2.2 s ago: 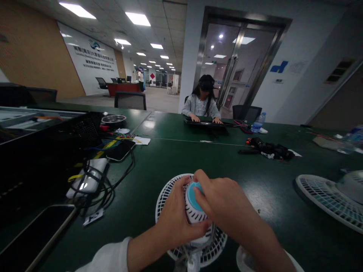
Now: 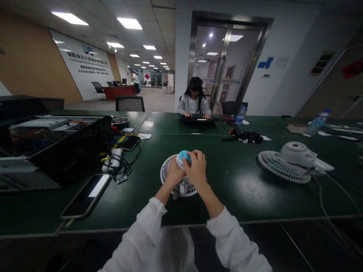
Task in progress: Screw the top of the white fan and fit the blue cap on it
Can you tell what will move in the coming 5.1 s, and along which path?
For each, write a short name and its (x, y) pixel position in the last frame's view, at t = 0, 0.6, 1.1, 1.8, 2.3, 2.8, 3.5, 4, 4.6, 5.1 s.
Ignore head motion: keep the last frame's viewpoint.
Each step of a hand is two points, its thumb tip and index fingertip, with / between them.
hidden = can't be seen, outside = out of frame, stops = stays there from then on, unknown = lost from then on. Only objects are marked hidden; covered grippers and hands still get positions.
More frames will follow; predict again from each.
white desk fan: (181, 175) (210, 165) (248, 152) (239, 142) (183, 163) (164, 184) stops
round blue cap: (184, 156) (241, 176) (250, 177) (258, 177) hidden hidden hidden hidden hidden hidden
left hand: (190, 168)/(182, 156) (234, 182)/(230, 160) (265, 171)/(269, 170) (244, 161)/(260, 148) (182, 153)/(171, 142) (163, 174)/(154, 161) (164, 179)/(155, 164) stops
right hand: (185, 158)/(186, 154) (245, 174)/(243, 164) unknown

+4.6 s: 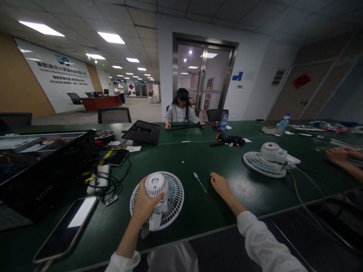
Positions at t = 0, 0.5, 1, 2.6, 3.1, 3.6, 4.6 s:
right hand: (212, 178)/(207, 175) (201, 176)/(198, 172) (201, 174)/(199, 176) (199, 176)/(196, 176) (198, 178)/(194, 178) (195, 178)/(192, 178) (162, 179)/(159, 180)

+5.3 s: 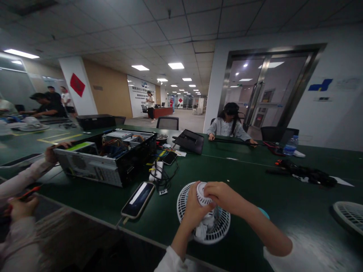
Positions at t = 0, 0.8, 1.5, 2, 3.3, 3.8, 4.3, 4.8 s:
small screwdriver: (245, 204) (245, 204) (245, 204) (249, 189) (213, 179) (214, 180) (216, 181) (219, 185)
right hand: (210, 194)/(206, 202) (228, 202)/(221, 189) (249, 209)/(242, 202) (248, 191)/(250, 182) (214, 179)/(216, 166) (218, 173)/(213, 165) (220, 174)/(214, 168) (220, 176)/(216, 169)

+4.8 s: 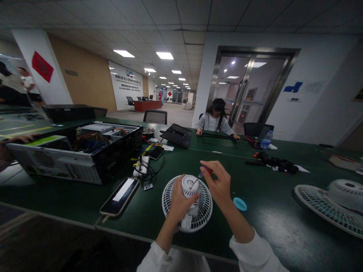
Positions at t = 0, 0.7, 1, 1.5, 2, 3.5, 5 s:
small screwdriver: (200, 177) (201, 176) (199, 174) (196, 174) (199, 168) (203, 167) (196, 170)
right hand: (204, 168)/(200, 161) (203, 171)/(199, 161) (202, 171)/(198, 160) (198, 163)/(193, 153) (203, 160)/(196, 156) (204, 162)/(199, 161) (195, 164)/(188, 155)

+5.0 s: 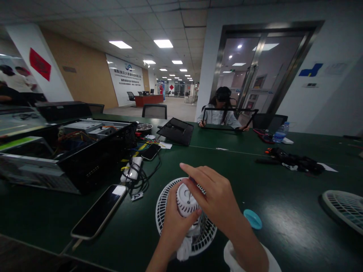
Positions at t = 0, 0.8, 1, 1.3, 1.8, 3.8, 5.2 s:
white desk fan: (187, 215) (186, 215) (186, 215) (186, 215) (194, 206) (191, 207) (191, 209)
round blue cap: (253, 219) (253, 219) (253, 219) (253, 219) (253, 219) (277, 230) (192, 193)
small screwdriver: (189, 190) (191, 190) (190, 187) (186, 178) (127, 235) (236, 209) (224, 206)
left hand: (197, 207)/(183, 183) (197, 207)/(182, 183) (197, 207)/(182, 183) (197, 207)/(183, 183) (170, 202)/(171, 196) (240, 232)/(244, 225) (200, 207)/(185, 181)
right hand: (188, 179)/(178, 165) (187, 177)/(179, 166) (191, 177)/(180, 163) (189, 179)/(178, 161) (142, 233)/(147, 230) (275, 225)/(272, 224) (196, 189)/(191, 188)

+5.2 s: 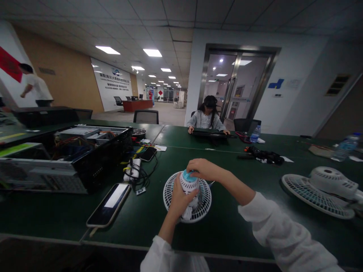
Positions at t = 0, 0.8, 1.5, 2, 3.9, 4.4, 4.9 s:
right hand: (191, 175)/(188, 175) (186, 173)/(187, 171) (186, 170)/(190, 171) (191, 178)/(190, 173) (185, 178)/(189, 173) (185, 170)/(193, 176) (188, 178)/(189, 173)

